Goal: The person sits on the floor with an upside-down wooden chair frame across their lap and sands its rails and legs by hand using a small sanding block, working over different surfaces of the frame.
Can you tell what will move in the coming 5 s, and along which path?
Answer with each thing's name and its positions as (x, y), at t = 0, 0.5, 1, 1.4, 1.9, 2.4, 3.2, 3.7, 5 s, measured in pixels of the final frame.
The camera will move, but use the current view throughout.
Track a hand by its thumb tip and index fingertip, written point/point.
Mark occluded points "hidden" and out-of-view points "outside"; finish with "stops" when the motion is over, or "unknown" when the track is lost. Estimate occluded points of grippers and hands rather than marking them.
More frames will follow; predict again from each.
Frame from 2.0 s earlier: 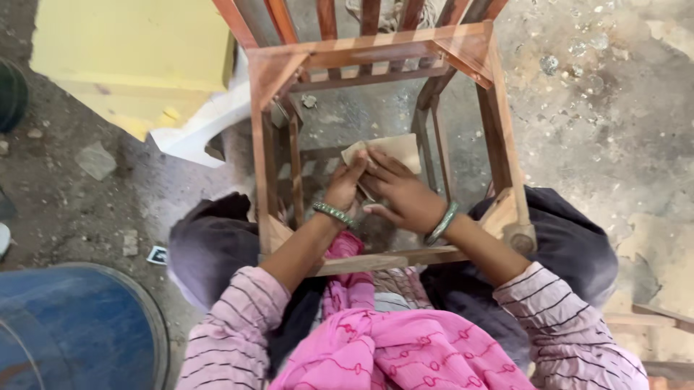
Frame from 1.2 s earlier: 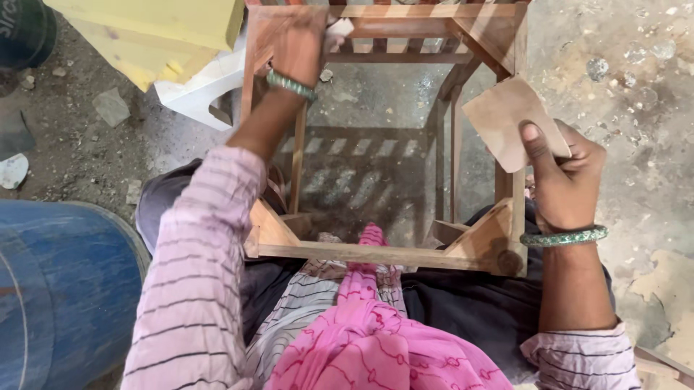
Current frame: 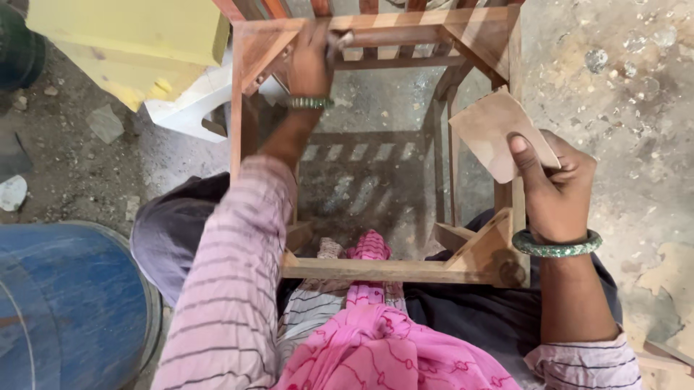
small folded sandpaper piece: (343, 39) (335, 62) (315, 44) (332, 69) (355, 102) (381, 141) (332, 113) (207, 29) (240, 38)
larger tan sandpaper piece: (502, 133) (497, 126) (509, 127) (509, 129) (527, 116) (425, 132) (325, 114) (419, 91) hidden
left hand: (334, 43)/(328, 24) (318, 49)/(315, 43) (336, 22)/(334, 16) (334, 14)/(336, 7) (348, 15)/(357, 9) (374, 139)/(376, 142) (337, 114)/(349, 127) (262, 66)/(214, 33) (263, 70)/(249, 42)
right hand: (516, 139)/(509, 158) (509, 136)/(503, 141) (525, 135)/(516, 147) (525, 138)/(517, 151) (540, 122)/(535, 118) (432, 136)/(427, 132) (324, 145)/(319, 103) (426, 82)/(429, 64) (362, 50)/(335, 23)

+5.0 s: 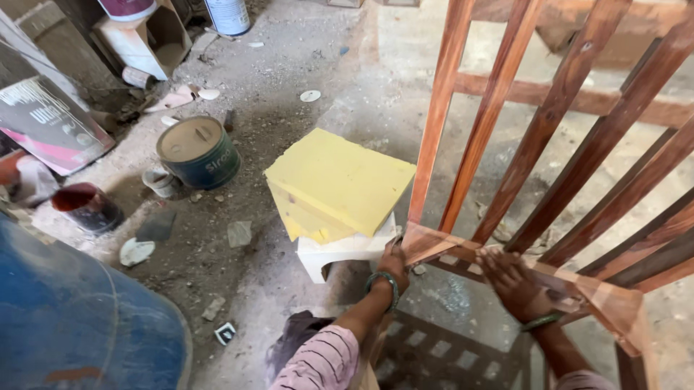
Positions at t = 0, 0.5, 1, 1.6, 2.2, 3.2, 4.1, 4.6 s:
right hand: (493, 281)/(478, 256) (500, 285)/(478, 264) (489, 284)/(467, 259) (500, 291)/(477, 265) (473, 284)/(458, 259) (471, 285)/(456, 263) (487, 288)/(464, 269) (488, 299)/(468, 277)

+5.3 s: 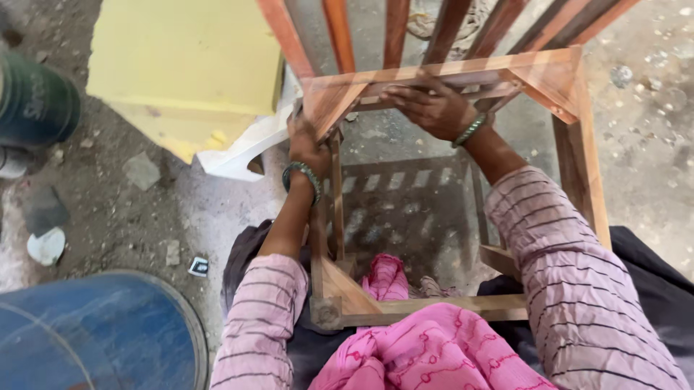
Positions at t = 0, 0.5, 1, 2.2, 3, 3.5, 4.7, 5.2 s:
larger tan sandpaper piece: hidden (482, 101) (502, 88) (488, 105) (514, 101) (495, 100) (426, 98) (428, 115)
left hand: (325, 135)/(301, 106) (322, 137)/(301, 105) (320, 143)/(307, 116) (318, 146)/(299, 110) (335, 131)/(311, 106) (314, 137)/(304, 111) (317, 143)/(306, 122) (327, 131)/(305, 104)
right hand: (406, 109)/(383, 96) (488, 105)/(499, 85) (502, 72)/(484, 70) (506, 99)/(516, 94) (555, 96)/(552, 67) (536, 99)/(532, 76) (444, 73)/(442, 64) (446, 109)/(439, 102)

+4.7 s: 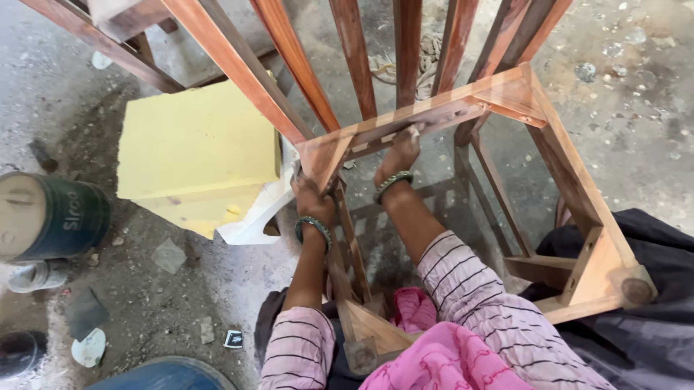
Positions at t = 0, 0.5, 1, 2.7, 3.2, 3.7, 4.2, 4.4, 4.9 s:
wooden slat-back chair frame: (414, 112) (415, 108) (417, 98) (409, 96) (409, 96) (414, 99) (427, 95) (432, 96) (433, 96)
small folded sandpaper piece: (296, 169) (300, 166) (303, 152) hidden hidden (291, 160) (305, 156) stops
larger tan sandpaper piece: (410, 133) (416, 147) (441, 160) (428, 153) (430, 157) (445, 157) (392, 122) (345, 138) (334, 158)
left hand: (323, 195)/(309, 178) (330, 182)/(305, 163) (327, 169)/(309, 148) unknown
right hand: (420, 109)/(417, 102) (430, 138)/(422, 133) (452, 146)/(442, 135) (434, 142)/(426, 132) (435, 143)/(427, 134) (448, 153)/(440, 144) (399, 151)/(390, 131) (346, 162)/(335, 141) (352, 164)/(338, 152)

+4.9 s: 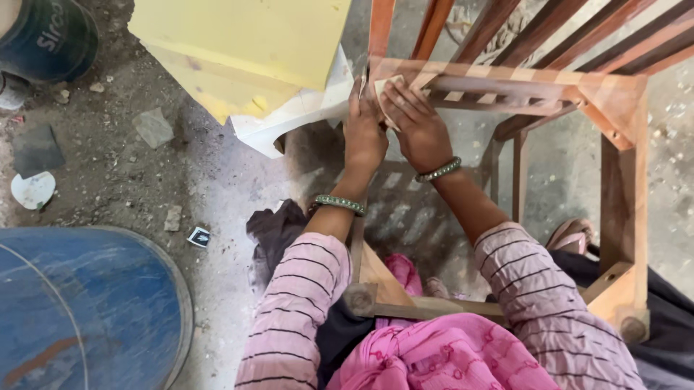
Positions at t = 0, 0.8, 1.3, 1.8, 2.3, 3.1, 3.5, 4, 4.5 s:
wooden slat-back chair frame: (507, 76) (503, 76) (502, 77) (497, 78) (494, 78) (489, 77) (493, 71) stops
larger tan sandpaper piece: (389, 95) (421, 77) (462, 12) (459, 14) outside outside (492, 31) (487, 37) (478, 50)
left hand: (380, 122)/(365, 85) (378, 126)/(360, 86) (378, 123)/(362, 88) (374, 119)/(361, 83) (369, 119)/(359, 84) (372, 105)/(363, 79) (375, 105)/(363, 63) stops
right hand: (405, 109)/(396, 90) (437, 99)/(417, 80) (469, 22)/outside outside outside outside (502, 5)/(499, 13) (495, 9)/(494, 11) (494, 14)/(486, 16)

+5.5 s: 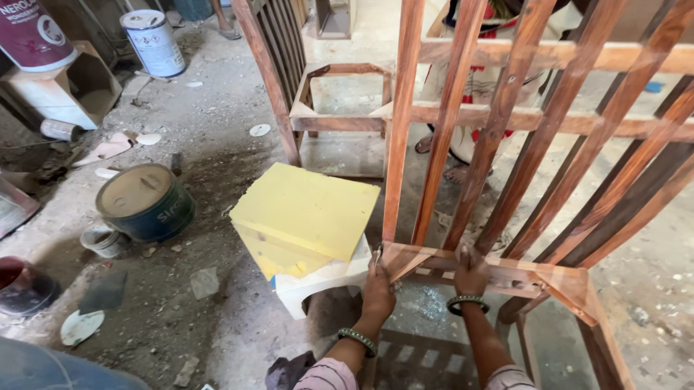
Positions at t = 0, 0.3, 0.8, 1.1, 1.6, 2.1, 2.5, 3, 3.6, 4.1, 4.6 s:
small folded sandpaper piece: (376, 258) (377, 258) (374, 260) (373, 262) (372, 260) (369, 262) (370, 261) (371, 261) (370, 260) (370, 260) (415, 266)
larger tan sandpaper piece: (466, 253) (496, 178) (498, 171) (481, 225) (533, 154) (540, 151) (598, 151) (607, 155) (603, 157) (588, 190) (476, 309)
left hand: (390, 283)/(380, 250) (388, 285)/(378, 251) (384, 287)/(378, 258) (383, 292)/(375, 260) (383, 291)/(374, 261) (387, 291)/(373, 260) (386, 293)/(373, 260) (387, 289)/(374, 261) (388, 290)/(372, 257) (386, 291)/(372, 259) (423, 296)/(405, 271)
right hand: (467, 230)/(469, 232) (493, 191)/(485, 188) (499, 189)/(494, 180) (493, 229)/(490, 224) (528, 178)/(524, 152) (565, 188)/(552, 150) (581, 186)/(602, 155) (599, 166)/(603, 154) (603, 185)/(600, 157) (595, 197)/(590, 192) (488, 309)/(478, 300)

